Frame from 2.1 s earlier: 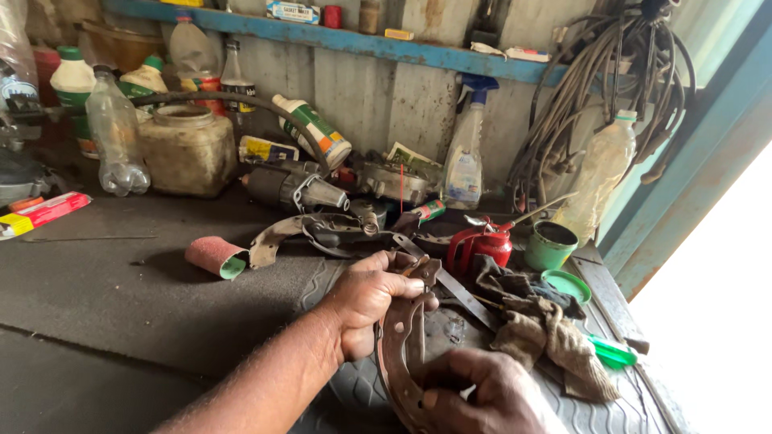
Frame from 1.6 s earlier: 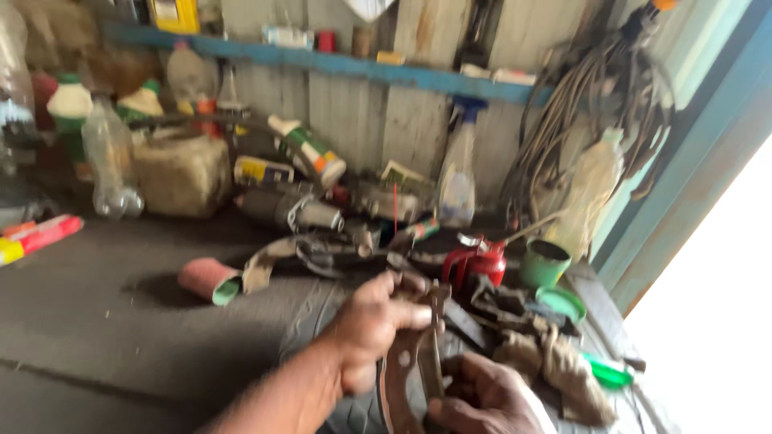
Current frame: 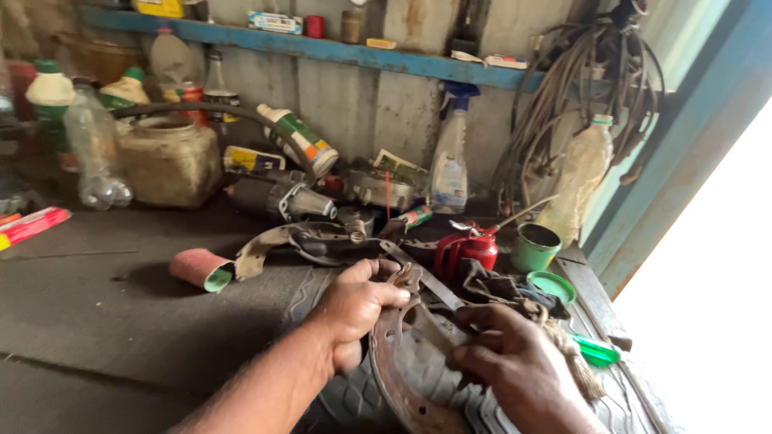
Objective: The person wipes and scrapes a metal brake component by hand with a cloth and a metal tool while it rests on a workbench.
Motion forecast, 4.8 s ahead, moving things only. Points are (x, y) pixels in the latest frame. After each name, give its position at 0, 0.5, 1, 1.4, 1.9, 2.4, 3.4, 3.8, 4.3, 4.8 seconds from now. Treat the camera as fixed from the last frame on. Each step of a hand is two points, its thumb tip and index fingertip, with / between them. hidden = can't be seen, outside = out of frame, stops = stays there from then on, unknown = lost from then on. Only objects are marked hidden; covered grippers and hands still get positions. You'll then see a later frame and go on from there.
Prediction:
rusty curved brake shoe: (387, 356) (394, 360) (397, 368) (406, 377) (408, 361) (406, 363) (396, 372) (397, 376) (395, 377) (391, 382)
left hand: (402, 298)/(403, 275) (412, 302)/(414, 283) (404, 303)/(411, 286) (403, 283)/(427, 297) (403, 283)/(426, 300) (405, 282)/(421, 296) (416, 303)/(433, 294) (430, 310)/(437, 296) (427, 313)/(438, 301) (421, 313)/(424, 300)
right hand: (449, 356)/(448, 324) (434, 378)/(429, 330) (431, 385)/(418, 357) (427, 383)/(413, 364) (424, 376)/(418, 361) (436, 376)/(426, 369) (464, 316)/(446, 306) (454, 309)/(442, 304) (448, 311)/(438, 312) (476, 329)/(453, 290)

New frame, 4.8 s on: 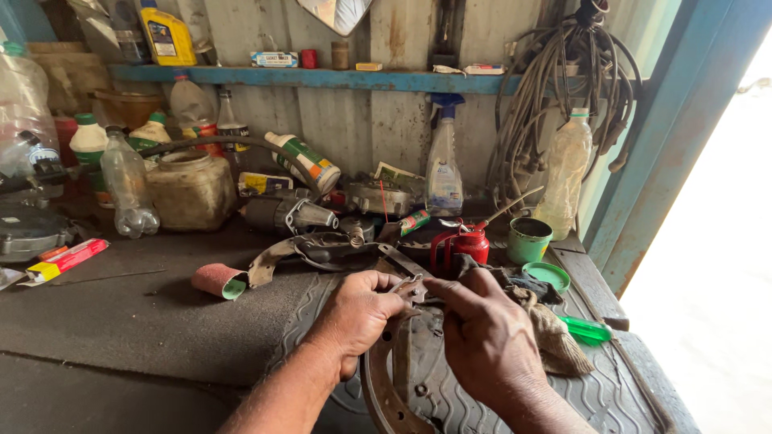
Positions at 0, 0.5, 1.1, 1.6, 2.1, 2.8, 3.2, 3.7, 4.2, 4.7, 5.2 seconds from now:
rusty curved brake shoe: (378, 365) (373, 369) (377, 372) (330, 384) (326, 393) (355, 414) stops
dirty beige cloth: (552, 334) (552, 334) (552, 334) (552, 334) (552, 334) (552, 334) (552, 334) (490, 335) (484, 304) (461, 370) (479, 344)
small metal washer: (421, 389) (421, 389) (421, 389) (421, 389) (421, 389) (434, 337) (441, 308) (439, 310) stops
left hand: (407, 306)/(411, 295) (408, 309)/(410, 297) (409, 311)/(411, 300) (382, 321)/(392, 315) (381, 311)/(380, 296) (382, 278)/(380, 268) (435, 317)/(433, 315) (418, 305)/(415, 309) (416, 312)/(411, 313) (434, 328)/(434, 328) (425, 314)/(422, 319)
right hand: (453, 315)/(430, 281) (451, 326)/(416, 288) (456, 324)/(422, 297) (519, 299)/(514, 283) (470, 328)/(470, 322) (423, 373)/(427, 363) (450, 306)/(448, 317) (477, 295)/(477, 291) (491, 277)/(487, 280) (441, 312)/(441, 316) (487, 290)/(471, 291)

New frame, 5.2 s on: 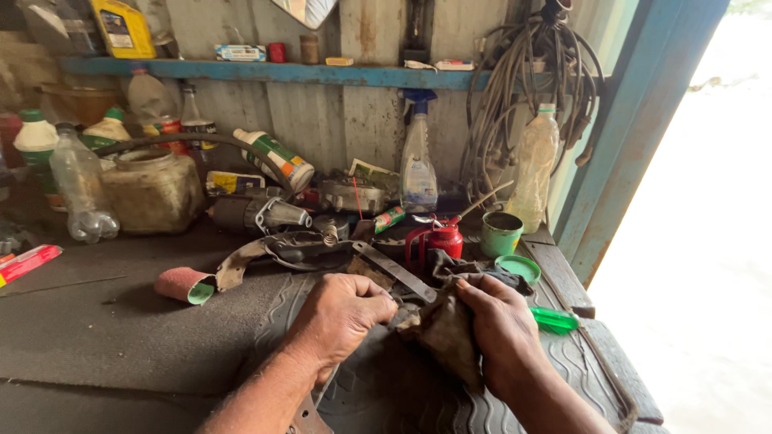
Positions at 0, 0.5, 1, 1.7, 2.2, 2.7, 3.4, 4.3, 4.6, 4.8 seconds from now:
dirty beige cloth: (446, 334) (420, 352) (413, 349) (403, 359) (380, 352) stops
long flat metal blade: (413, 283) (413, 283) (413, 283) (413, 283) (413, 283) (451, 304) (600, 215) (579, 246) (568, 243) (551, 246)
small metal washer: (403, 300) (399, 295) (400, 295) (403, 299) (391, 277) (440, 316) (495, 360) hidden hidden hidden
left hand: (396, 307)/(393, 312) (398, 303)/(399, 315) (392, 298)/(395, 302) (397, 303)/(392, 305) (384, 283)/(385, 283) (491, 376)/(494, 366) (481, 359)/(488, 355) stops
right hand: (457, 280)/(442, 281) (409, 298)/(409, 312) (428, 287)/(414, 293) (408, 309)/(397, 303) (414, 295)/(417, 295) (502, 331)/(514, 323) (514, 339)/(516, 317) (514, 340)/(518, 321) (509, 338)/(516, 325) (505, 342)/(505, 317)

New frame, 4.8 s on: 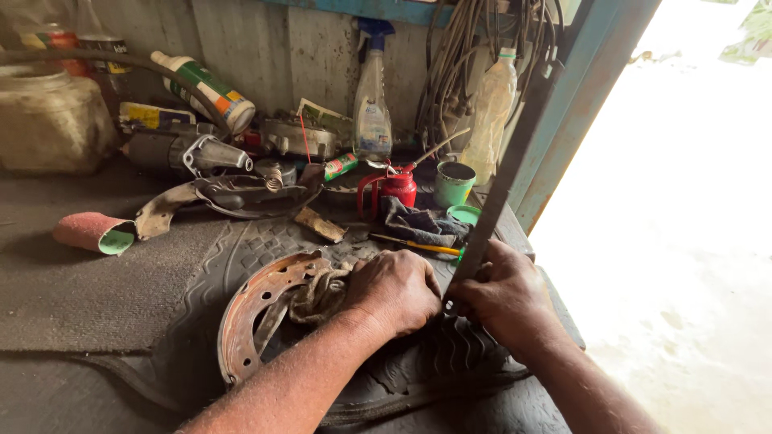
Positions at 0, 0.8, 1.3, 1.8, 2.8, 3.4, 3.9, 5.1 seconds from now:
long flat metal blade: (505, 187) (506, 192) (537, 187) (511, 186) (510, 187) (524, 189) (554, 178) (524, 157)
left hand: (427, 299)/(436, 295) (424, 299)/(433, 294) (425, 303)/(446, 295) (431, 307)/(438, 292) (433, 301)/(435, 291) (429, 301)/(436, 295) (416, 324)/(428, 311) (432, 353)/(415, 335)
right hand: (453, 284)/(454, 260) (459, 287)/(454, 257) (471, 277)/(475, 268) (457, 280)/(464, 253) (459, 285)/(468, 262) (465, 278)/(470, 257) (469, 270)/(475, 252) (459, 270)/(462, 250)

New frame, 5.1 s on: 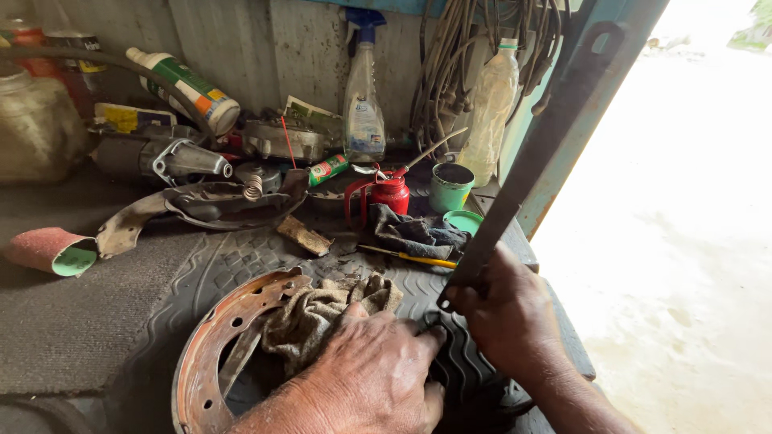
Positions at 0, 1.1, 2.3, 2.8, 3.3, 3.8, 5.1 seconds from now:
long flat metal blade: (531, 165) (518, 161) (538, 173) (544, 162) (549, 166) (524, 171) (508, 189)
left hand: (427, 391)/(409, 366) (425, 389)/(410, 367) (383, 355)/(421, 328) (395, 356)/(420, 336) (394, 357)/(407, 346) (395, 360)/(407, 346) (398, 371)/(412, 358)
right hand: (458, 290)/(461, 267) (448, 288)/(457, 260) (457, 294)/(462, 275) (458, 292)/(469, 272) (452, 299)/(458, 278) (447, 302)/(450, 260) (463, 303)/(471, 268)

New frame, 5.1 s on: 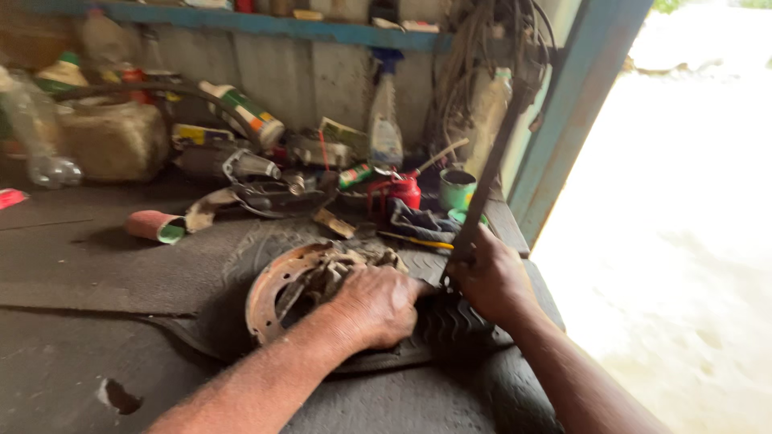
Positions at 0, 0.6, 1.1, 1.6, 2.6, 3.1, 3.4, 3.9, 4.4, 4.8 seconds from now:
long flat metal blade: (487, 181) (545, 187) (536, 182) (537, 189) (526, 232) (535, 237) (514, 251) (501, 255) (521, 261) (512, 204)
left hand: (401, 311)/(413, 308) (407, 299)/(419, 290) (427, 296)/(439, 284) (429, 289)/(418, 277) (421, 285)/(432, 274) (408, 283)/(429, 277) (407, 284)/(429, 277) stops
right hand: (453, 267)/(461, 241) (468, 258)/(479, 246) (467, 258)/(476, 246) (468, 257)/(478, 245) (443, 271)/(445, 267) (445, 267)/(449, 267) (439, 276)/(445, 276) (436, 283)/(440, 276) (434, 280)/(437, 276) (440, 282)/(443, 277)

